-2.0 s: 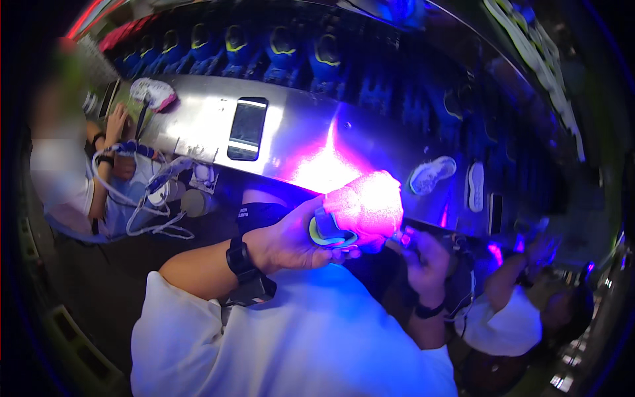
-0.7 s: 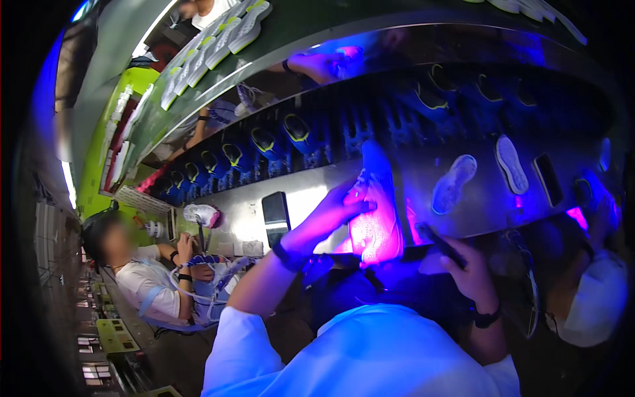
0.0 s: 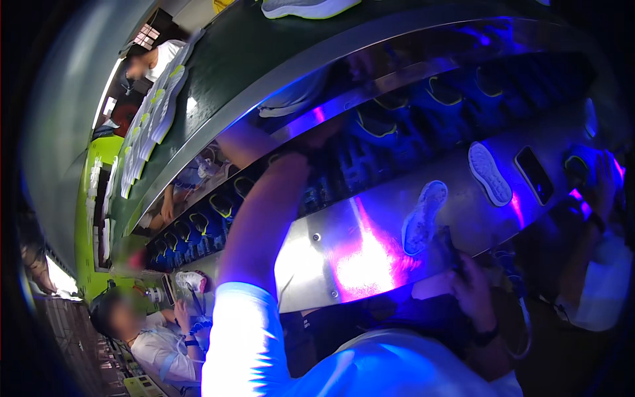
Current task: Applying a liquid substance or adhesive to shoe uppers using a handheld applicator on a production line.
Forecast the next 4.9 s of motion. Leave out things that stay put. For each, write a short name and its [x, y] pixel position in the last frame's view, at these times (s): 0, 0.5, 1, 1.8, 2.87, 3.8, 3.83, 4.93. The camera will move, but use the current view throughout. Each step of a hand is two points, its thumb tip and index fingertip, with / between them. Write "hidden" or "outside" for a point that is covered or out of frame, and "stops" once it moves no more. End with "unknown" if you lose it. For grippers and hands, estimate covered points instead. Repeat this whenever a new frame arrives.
blue shoe upper with yellow trim on a last: [378, 129] [378, 129] [378, 129] hidden [322, 317] [315, 339] [316, 339] [331, 346]
black handheld applicator brush with hose: [452, 254] [451, 257] [462, 271] [462, 246] [421, 326] [340, 313] [341, 314] [385, 353]
left hand: [343, 119]/[337, 111] [332, 118]/[322, 109] [358, 116]/[342, 112] [389, 91]/[380, 84] [355, 322]/[342, 300] [317, 363]/[310, 352] [317, 363]/[311, 352] [342, 369]/[333, 352]
right hand: [449, 275]/[453, 254] [450, 277]/[450, 255] [457, 295]/[459, 274] [460, 267]/[464, 245] [414, 342]/[420, 319] [342, 322]/[340, 307] [343, 323]/[341, 308] [384, 364]/[379, 349]

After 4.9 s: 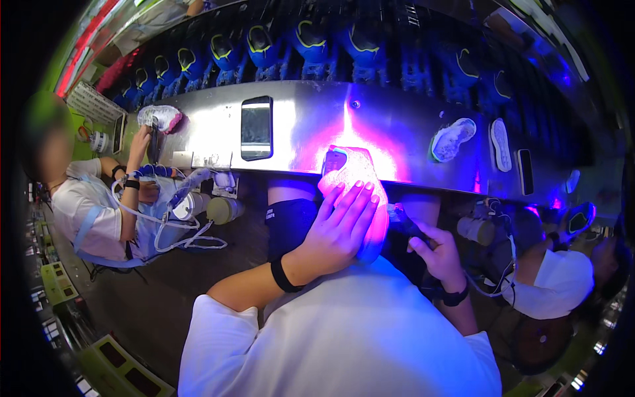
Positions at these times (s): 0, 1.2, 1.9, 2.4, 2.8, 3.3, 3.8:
blue shoe upper with yellow trim on a last: [355, 198] [364, 144] [350, 162] [373, 192] [383, 188] [357, 183] [348, 205]
black handheld applicator brush with hose: [413, 227] [427, 177] [414, 156] [443, 191] [441, 197] [428, 222] [426, 242]
left hand: [363, 235]/[372, 199] [390, 166]/[373, 104] [341, 199]/[336, 117] [369, 231]/[375, 160] [402, 181]/[399, 159] [362, 174]/[362, 147] [331, 177]/[345, 176]
right hand: [408, 244]/[405, 222] [423, 194]/[427, 171] [413, 177]/[415, 145] [440, 208]/[439, 176] [432, 212]/[431, 188] [429, 241]/[422, 216] [423, 256]/[424, 229]

